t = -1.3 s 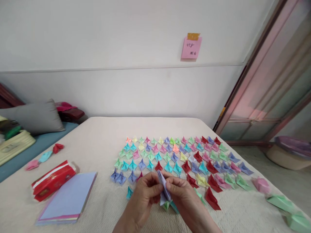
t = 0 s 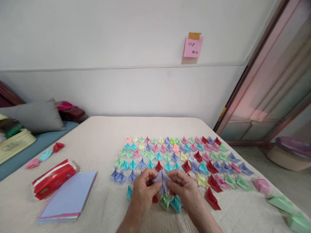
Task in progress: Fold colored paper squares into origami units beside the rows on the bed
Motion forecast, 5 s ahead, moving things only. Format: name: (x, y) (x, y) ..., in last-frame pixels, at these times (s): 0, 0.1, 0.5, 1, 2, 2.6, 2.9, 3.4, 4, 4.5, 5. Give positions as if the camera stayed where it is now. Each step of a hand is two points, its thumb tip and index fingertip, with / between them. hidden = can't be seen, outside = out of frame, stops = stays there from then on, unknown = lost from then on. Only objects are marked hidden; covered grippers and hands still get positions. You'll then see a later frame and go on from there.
lavender origami boat: (162, 181) (162, 181) (163, 182) (164, 180) (164, 177) (164, 178) (164, 178) (164, 177) (163, 176) (160, 171) (166, 184)
left hand: (162, 182)/(157, 182) (162, 182)/(159, 182) (162, 182)/(162, 181) (159, 182)/(161, 187) (163, 184)/(159, 188) (162, 177)/(163, 188) (160, 176)/(164, 187) (159, 174)/(162, 187) (165, 179)/(162, 181) (157, 175)/(153, 171) (163, 184)/(167, 179)
right hand: (166, 182)/(168, 181) (166, 182)/(166, 180) (169, 183)/(169, 182) (171, 186)/(171, 188) (166, 179)/(168, 184) (167, 177)/(168, 184) (168, 176)/(169, 182) (168, 176)/(169, 182) (168, 176)/(171, 185) (167, 178)/(166, 172) (169, 184)/(172, 188)

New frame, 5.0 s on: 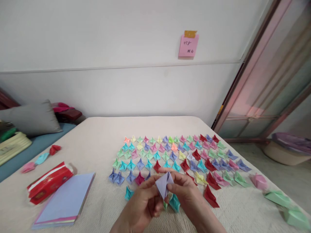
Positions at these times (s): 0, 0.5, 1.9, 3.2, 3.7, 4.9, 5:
left hand: (160, 184)/(164, 178) (162, 182)/(163, 185) (157, 186)/(155, 187) (165, 185)/(166, 189) (162, 183)/(161, 192) stops
right hand: (166, 184)/(169, 188) (164, 184)/(168, 189) (165, 188)/(164, 177) (167, 175)/(172, 186) (168, 182)/(163, 178) (168, 187)/(169, 190) (168, 188)/(169, 190)

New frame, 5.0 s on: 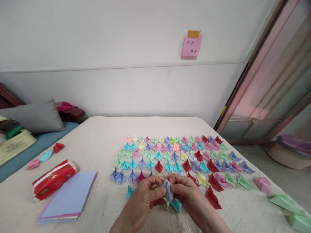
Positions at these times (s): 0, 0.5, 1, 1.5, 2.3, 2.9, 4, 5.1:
lavender origami boat: (167, 189) (166, 188) (164, 185) (164, 185) (162, 183) stops
left hand: (167, 188)/(163, 189) (167, 188)/(164, 190) (163, 185)/(161, 185) (162, 184)/(160, 185) (161, 183)/(159, 180) (162, 182)/(159, 172) (162, 186)/(159, 170) (162, 182)/(164, 178)
right hand: (170, 188)/(172, 190) (165, 189)/(170, 189) (165, 187)/(167, 184) (165, 186)/(166, 186) (168, 187)/(165, 184) (162, 183)/(167, 191) (170, 184)/(166, 170) (164, 182)/(167, 183)

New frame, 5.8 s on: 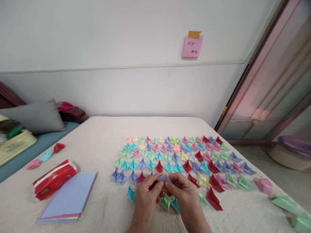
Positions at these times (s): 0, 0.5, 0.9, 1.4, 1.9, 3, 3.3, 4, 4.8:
lavender origami boat: (164, 181) (162, 182) (162, 184) (163, 189) (163, 188) (165, 187) (164, 190) (165, 190) (160, 183)
left hand: (164, 182)/(163, 175) (161, 182)/(160, 177) (162, 185)/(160, 182) (162, 188)/(159, 192) (160, 186)/(162, 191) (165, 190)/(165, 192) (165, 190)/(164, 190) (163, 184)/(162, 190) (157, 175)/(157, 181)
right hand: (163, 181)/(167, 182) (162, 183)/(166, 181) (163, 186)/(167, 187) (165, 188)/(168, 195) (167, 187)/(166, 194) (166, 188)/(168, 198) (165, 190)/(167, 200) (163, 189)/(170, 202) (164, 187)/(163, 180)

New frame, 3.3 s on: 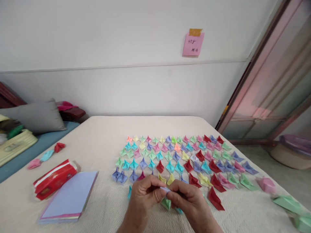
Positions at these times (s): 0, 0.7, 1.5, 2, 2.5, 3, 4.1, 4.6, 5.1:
lavender origami boat: (165, 190) (166, 190) (161, 183) (166, 184) (166, 183) (167, 185) (163, 183) (160, 182) (193, 204)
left hand: (166, 190)/(165, 190) (164, 184)/(163, 190) (157, 174)/(158, 181) (161, 178)/(160, 175) (162, 182)/(164, 182) (163, 181)/(164, 183) (155, 175)/(156, 178) (154, 173)/(154, 174) (152, 170)/(152, 171)
right hand: (166, 191)/(168, 200) (164, 188)/(172, 202) (165, 187)/(164, 179) (170, 179)/(168, 184) (171, 181)/(170, 183) (174, 182)/(172, 189) (173, 179)/(174, 184) (172, 182)/(172, 188) (210, 173)/(209, 179)

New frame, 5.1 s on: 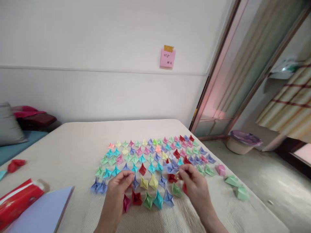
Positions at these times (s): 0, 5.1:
lavender paper square: (41, 215) (124, 179)
left hand: (134, 174)/(134, 175) (118, 173)/(124, 167)
right hand: (180, 169)/(180, 173) (163, 180)/(158, 190)

